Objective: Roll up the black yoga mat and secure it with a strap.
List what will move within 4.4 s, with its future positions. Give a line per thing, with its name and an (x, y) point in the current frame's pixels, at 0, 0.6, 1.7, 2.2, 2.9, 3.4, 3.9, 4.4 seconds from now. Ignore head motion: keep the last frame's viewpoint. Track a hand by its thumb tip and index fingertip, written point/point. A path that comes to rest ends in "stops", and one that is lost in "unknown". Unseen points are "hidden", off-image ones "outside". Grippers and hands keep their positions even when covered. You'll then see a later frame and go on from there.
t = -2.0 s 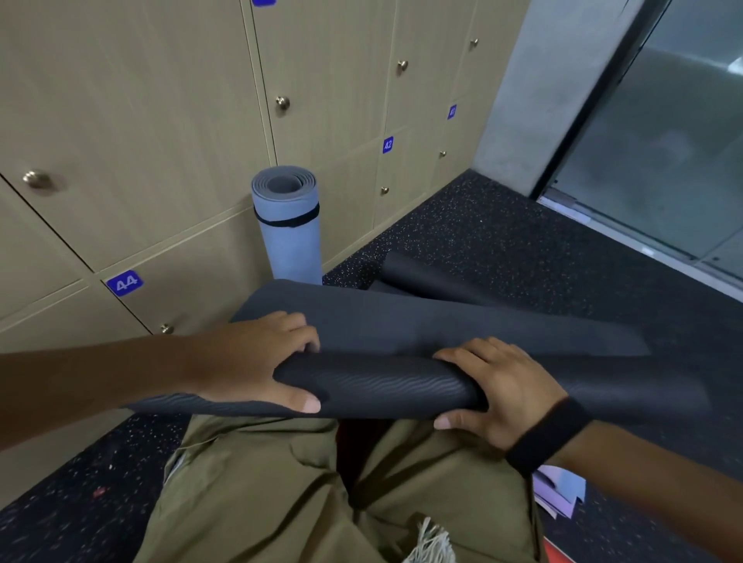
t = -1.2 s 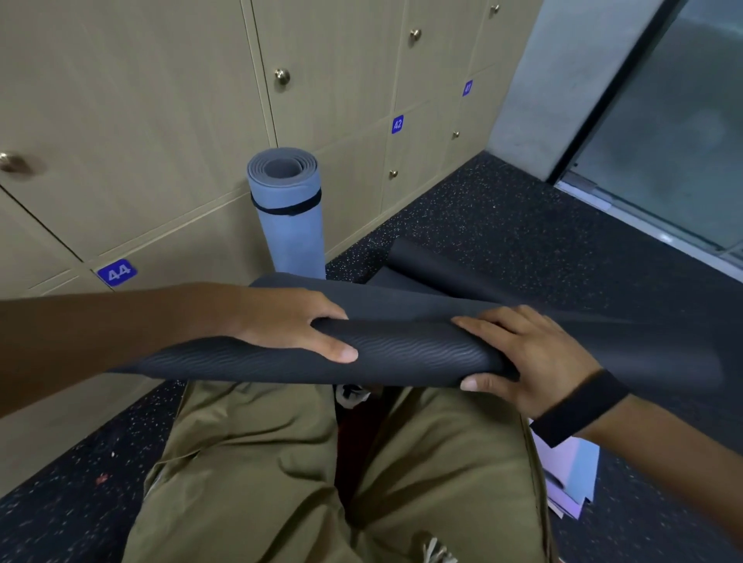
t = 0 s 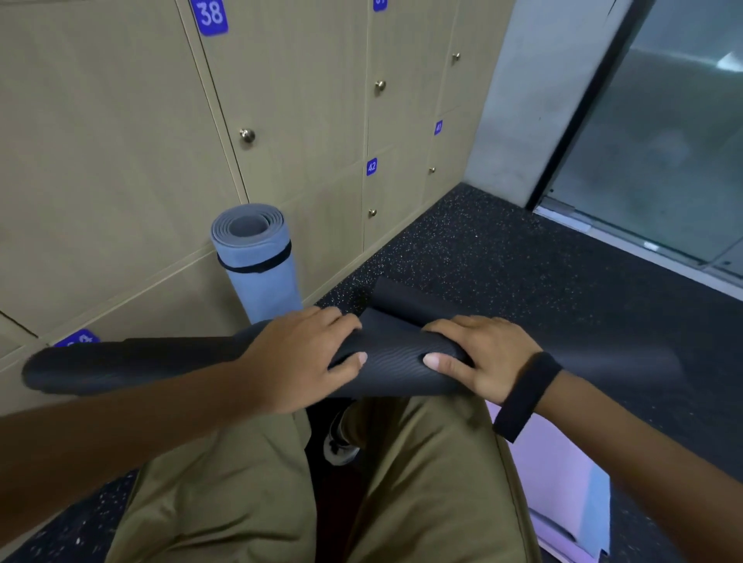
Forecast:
black yoga mat: (383, 362) (383, 341) (332, 315) (309, 415) (318, 374) (326, 364) (331, 345) (334, 331)
left hand: (368, 360)/(359, 327) (371, 366)/(349, 340) (256, 363)/(273, 309) (243, 461)/(267, 404) (286, 373)/(291, 360) (298, 360)/(279, 336) (297, 308)/(273, 338) (301, 284)/(287, 298)
right hand: (429, 353)/(419, 330) (415, 382)/(418, 308) (404, 362)/(408, 269) (383, 466)/(374, 373) (366, 370)/(378, 332) (361, 328)/(377, 330) (379, 315)/(397, 306) (382, 283)/(403, 308)

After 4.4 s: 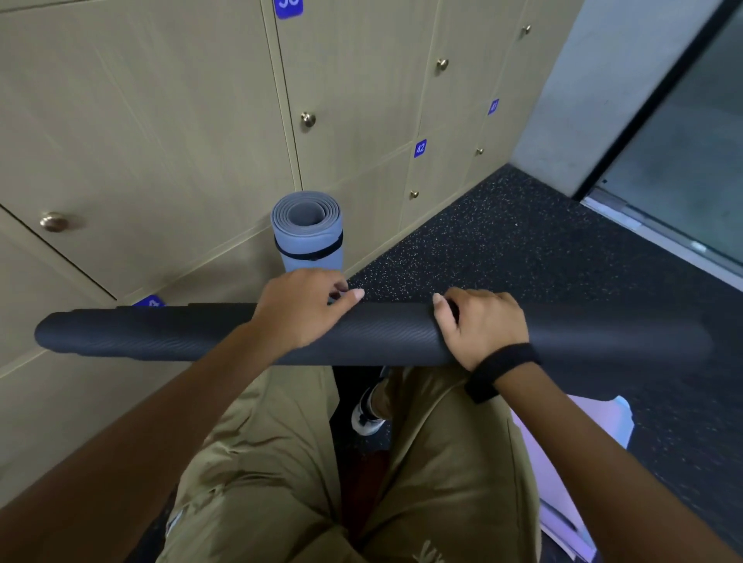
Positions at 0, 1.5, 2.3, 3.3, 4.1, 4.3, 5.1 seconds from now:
black yoga mat: (389, 333) (392, 308) (417, 248) (365, 511) (398, 481) (400, 463) (421, 417)
left hand: (363, 289)/(346, 297) (365, 343)/(352, 279) (366, 263)/(352, 208) outside/(283, 440) (346, 500)/(350, 429) (351, 469)/(344, 407) (392, 434)/(395, 363)
right hand: (439, 293)/(454, 316) (426, 276)/(448, 303) (485, 282)/(487, 206) outside/(429, 467) (449, 561)/(444, 422) (451, 537)/(434, 408) (460, 467)/(456, 370)

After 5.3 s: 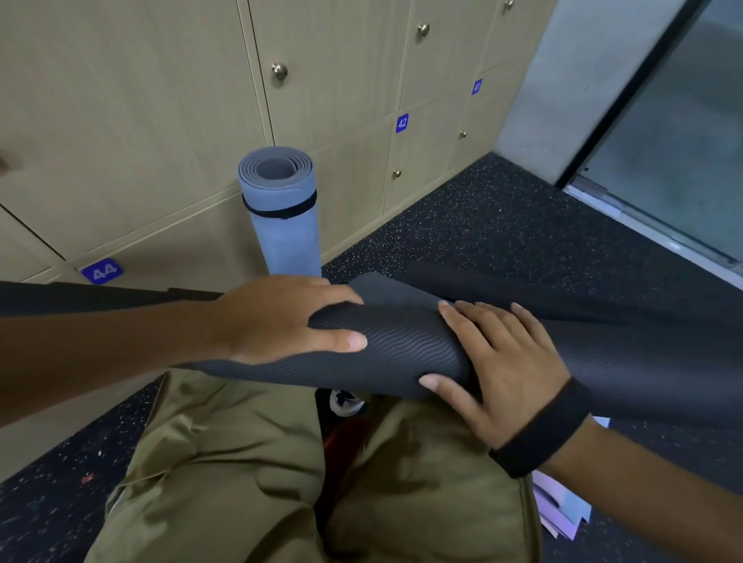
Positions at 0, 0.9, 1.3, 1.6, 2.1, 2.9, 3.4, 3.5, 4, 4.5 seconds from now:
black yoga mat: (395, 348) (388, 310) (392, 297) (388, 287) (392, 277) (403, 271) (403, 232) (395, 236) (354, 333) (402, 386)
left hand: (366, 337)/(369, 310) (364, 323)/(345, 267) (371, 277)/(352, 277) (368, 295)/(353, 240) (367, 300)/(359, 256) (372, 308)/(391, 229) (342, 262)/(352, 183) (330, 271)/(342, 184) (251, 407)/(297, 286) (398, 454)/(390, 305)
right hand: (428, 367)/(449, 308) (419, 282)/(427, 274) (421, 293)/(444, 263) (417, 266)/(435, 259) (414, 237)/(425, 261) (427, 296)/(414, 252) (470, 276)/(463, 171) (469, 279)/(459, 168) (447, 391)/(432, 262) (425, 441)/(420, 332)

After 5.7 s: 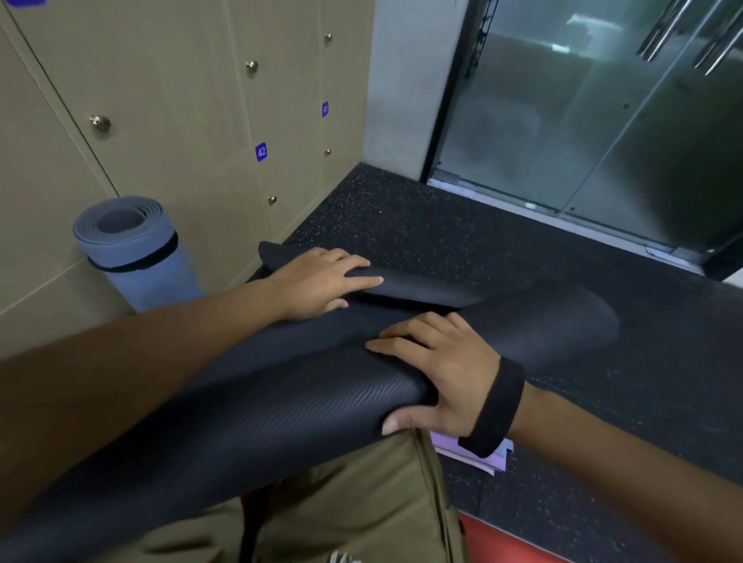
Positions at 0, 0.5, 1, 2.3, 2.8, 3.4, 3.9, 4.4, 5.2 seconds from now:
black yoga mat: (331, 395) (344, 384) (319, 357) (311, 345) (295, 326) (310, 298) (310, 279) (316, 332) (312, 332)
left hand: (346, 304)/(377, 274) (353, 231)/(352, 237) (345, 214)/(343, 214) (297, 341)/(297, 315) (287, 383)/(275, 283) (295, 330)/(289, 264) (282, 313)/(286, 255) (290, 383)/(294, 314) (297, 392)/(282, 293)
right hand: (378, 424)/(369, 341) (369, 419)/(362, 340) (338, 342)/(332, 320) (334, 350)/(330, 298) (311, 291)/(318, 286) (342, 331)/(318, 266) (338, 300)/(318, 251) (361, 378)/(318, 270) (351, 356)/(305, 275)

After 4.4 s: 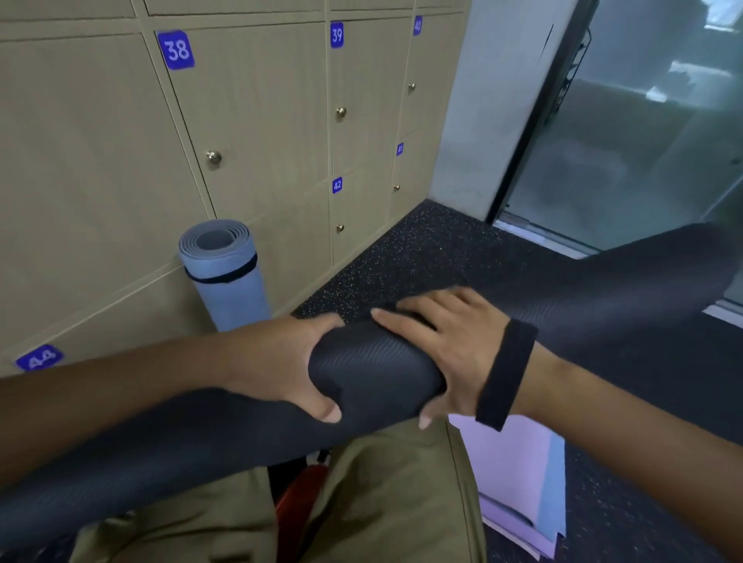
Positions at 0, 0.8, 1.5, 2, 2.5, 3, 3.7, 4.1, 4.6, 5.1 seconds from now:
black yoga mat: (371, 371) (366, 369) (347, 341) (344, 311) (391, 145) outside (315, 56) (245, 161) (219, 130) (195, 97)
left hand: (341, 419)/(352, 349) (345, 428)/(343, 326) (331, 391)/(325, 306) (317, 353)/(311, 299) (382, 201)/(353, 139) outside (318, 195)/(281, 139) (229, 151)/(206, 129) (242, 97)/(155, 28) outside
right hand: (409, 426)/(381, 310) (402, 401)/(367, 312) (386, 377)/(359, 304) (373, 318)/(394, 239) (447, 96)/(541, 113) outside (296, 74)/(358, 30) (233, 245)/(272, 190) (183, 201)/(264, 114) (187, 195)/(250, 109)

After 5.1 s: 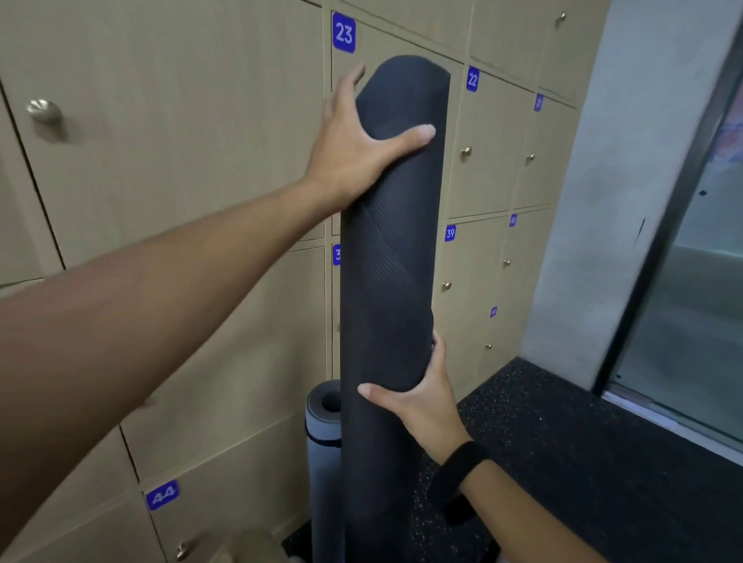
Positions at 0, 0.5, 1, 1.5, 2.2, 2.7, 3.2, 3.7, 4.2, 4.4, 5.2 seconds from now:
black yoga mat: (387, 325) (388, 323) (384, 363) (380, 375) (385, 393) (361, 430) (357, 441) (348, 480) (339, 505) (331, 506) (353, 525)
left hand: (433, 131)/(367, 74) (443, 129)/(410, 109) (432, 205)/(414, 176) (439, 215)/(413, 148) (446, 240)/(430, 210) (414, 283)/(390, 253) (404, 307)/(376, 278) (393, 355)/(358, 316) (385, 370)/(349, 327) (378, 378)/(340, 334) (378, 407)/(348, 393)
right hand: (357, 391)/(413, 324) (354, 363)/(419, 296) (350, 412)/(409, 351) (356, 442)/(413, 366) (362, 471)/(412, 393) (333, 497)/(392, 419) (323, 461)/(394, 395) (317, 519)/(385, 440) (295, 472)/(386, 406) (300, 457)/(381, 400) (330, 519)/(396, 443)

